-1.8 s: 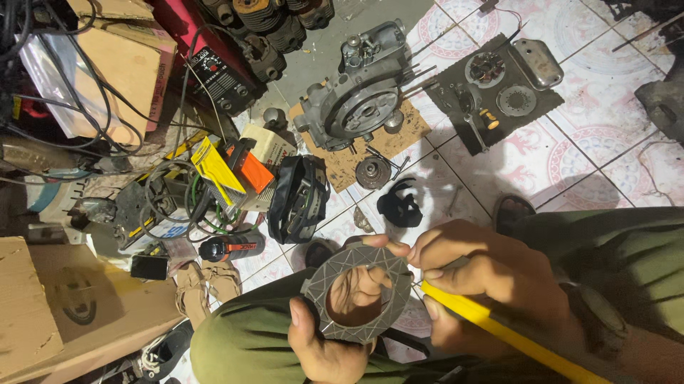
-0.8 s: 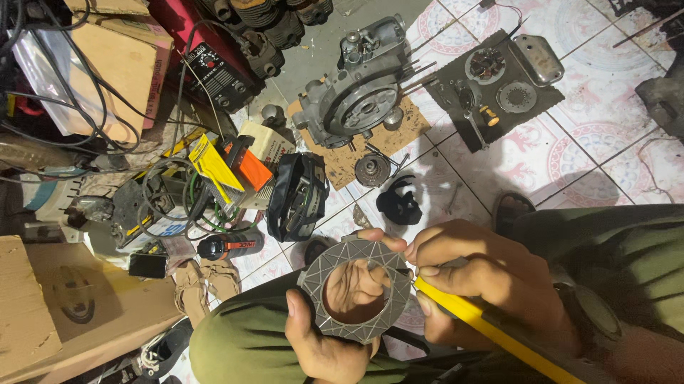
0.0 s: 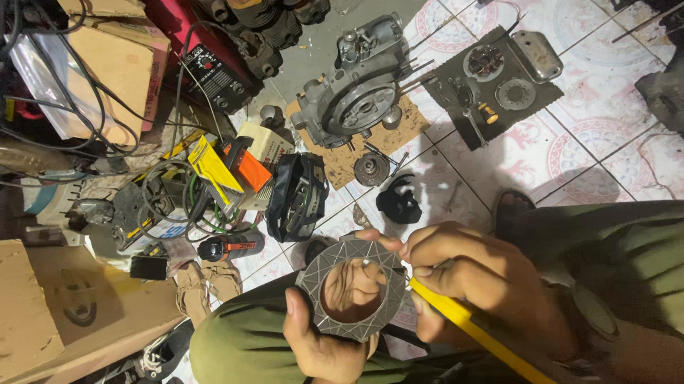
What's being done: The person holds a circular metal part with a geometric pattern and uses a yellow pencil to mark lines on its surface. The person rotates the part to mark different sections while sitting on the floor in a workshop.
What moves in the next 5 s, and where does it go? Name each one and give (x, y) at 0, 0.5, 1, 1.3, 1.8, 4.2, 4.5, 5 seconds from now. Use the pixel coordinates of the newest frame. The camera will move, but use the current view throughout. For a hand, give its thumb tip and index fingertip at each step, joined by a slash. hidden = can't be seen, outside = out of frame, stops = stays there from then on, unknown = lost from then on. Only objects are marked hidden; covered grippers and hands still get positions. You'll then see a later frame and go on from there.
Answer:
gray ring-shaped clutch plate with geometric grooves: (351, 290) (349, 290) (349, 291) (347, 292) (347, 289) (316, 286) (316, 299) (339, 309)
yellow-handled mini hacksaw: (481, 336) (478, 338) (479, 340) (482, 337) (475, 337) hidden (559, 272) (518, 292)
left hand: (291, 300)/(371, 241) (289, 303)/(368, 242) (288, 303)/(371, 242) (287, 303)/(370, 242) (287, 298)/(371, 240) (249, 270)/(325, 238) (250, 287)/(335, 255) (268, 291)/(362, 263)
right hand: (419, 299)/(434, 288) (405, 307)/(434, 289) (415, 308)/(428, 289) (410, 314)/(433, 294) (418, 286)/(415, 279) (634, 124)/(603, 140) (475, 213)/(461, 186) (424, 262)/(406, 247)

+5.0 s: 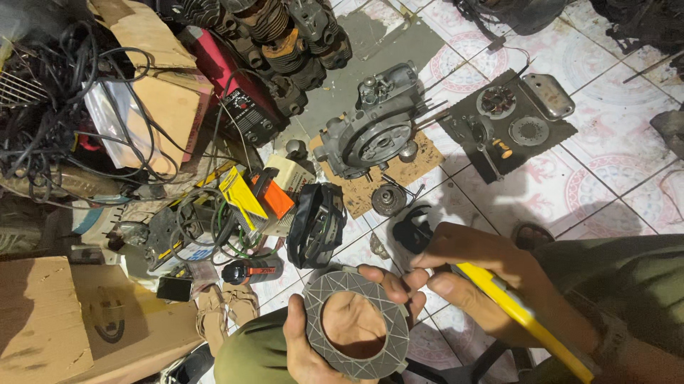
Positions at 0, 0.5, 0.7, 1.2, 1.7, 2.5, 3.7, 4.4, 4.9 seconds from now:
gray ring-shaped clutch plate with geometric grooves: (356, 324) (359, 324) (361, 326) (358, 314) (361, 310) (362, 311) (364, 309) (363, 312) (365, 318)
yellow-handled mini hacksaw: (518, 314) (521, 313) (524, 316) (553, 311) (532, 322) (499, 339) (500, 345) (495, 348) (487, 353)
left hand: (293, 306)/(377, 283) (294, 307)/(383, 284) (296, 312)/(385, 285) (295, 315)/(367, 259) (299, 306)/(365, 254) (298, 307)/(366, 259) (307, 308)/(373, 257) (306, 318)/(366, 262) (307, 322)/(370, 273)
right hand: (433, 283)/(417, 270) (437, 280)/(422, 279) (439, 282)/(423, 280) (479, 305)/(472, 264) (443, 314)/(444, 288) (429, 328)/(429, 309) (433, 331)/(426, 310) (435, 343)/(432, 318) (446, 358)/(436, 329)

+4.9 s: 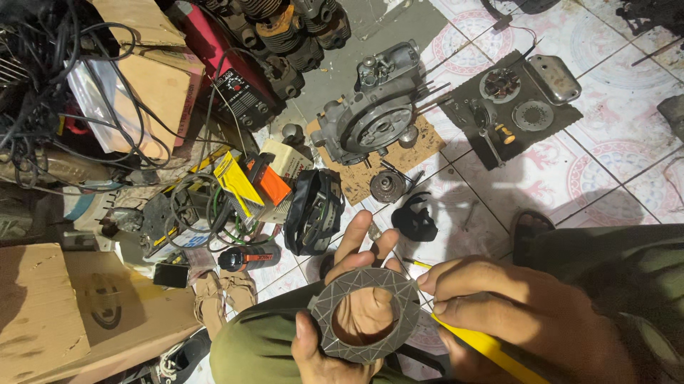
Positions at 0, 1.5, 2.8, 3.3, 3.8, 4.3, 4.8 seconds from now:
gray ring-shaped clutch plate with geometric grooves: (364, 315) (366, 303) (363, 292) stops
yellow-handled mini hacksaw: (492, 350) (504, 339) (493, 339) (489, 341) (503, 342) (503, 340) (493, 344)
left hand: (302, 318)/(370, 266) (308, 315)/(369, 250) (306, 291)/(354, 245) (306, 291)/(352, 249) (305, 295)/(352, 253) (308, 293)/(354, 254) (308, 287)/(354, 247)
right hand: (448, 354)/(438, 324) (438, 324)/(434, 305) (432, 326)/(430, 298) (430, 328)/(431, 304) (438, 330)/(438, 304) (430, 322)/(428, 295) (433, 326)/(433, 311)

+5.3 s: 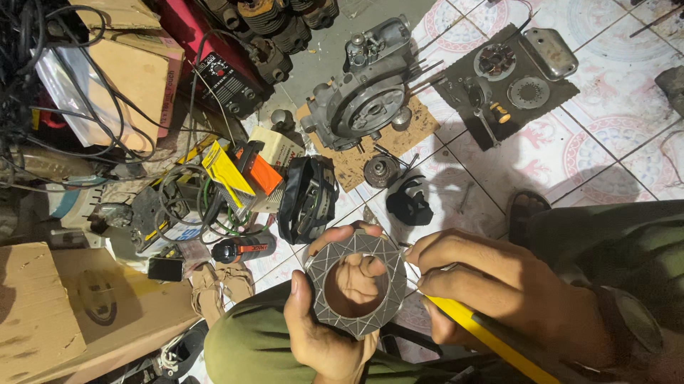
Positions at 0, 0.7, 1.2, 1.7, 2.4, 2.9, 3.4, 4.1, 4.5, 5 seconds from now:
yellow-handled mini hacksaw: (486, 337) (508, 335) (499, 335) (506, 337) (505, 337) (509, 338) (502, 337) (501, 337) (509, 338) (512, 341)
right hand: (425, 316)/(438, 315) (427, 319)/(422, 294) (425, 326)/(424, 294) (431, 327)/(429, 298) (427, 331)/(426, 294) (434, 327)/(431, 299) (425, 324)/(425, 296) (425, 328)/(421, 296) (429, 328)/(423, 300) (429, 329)/(426, 301)

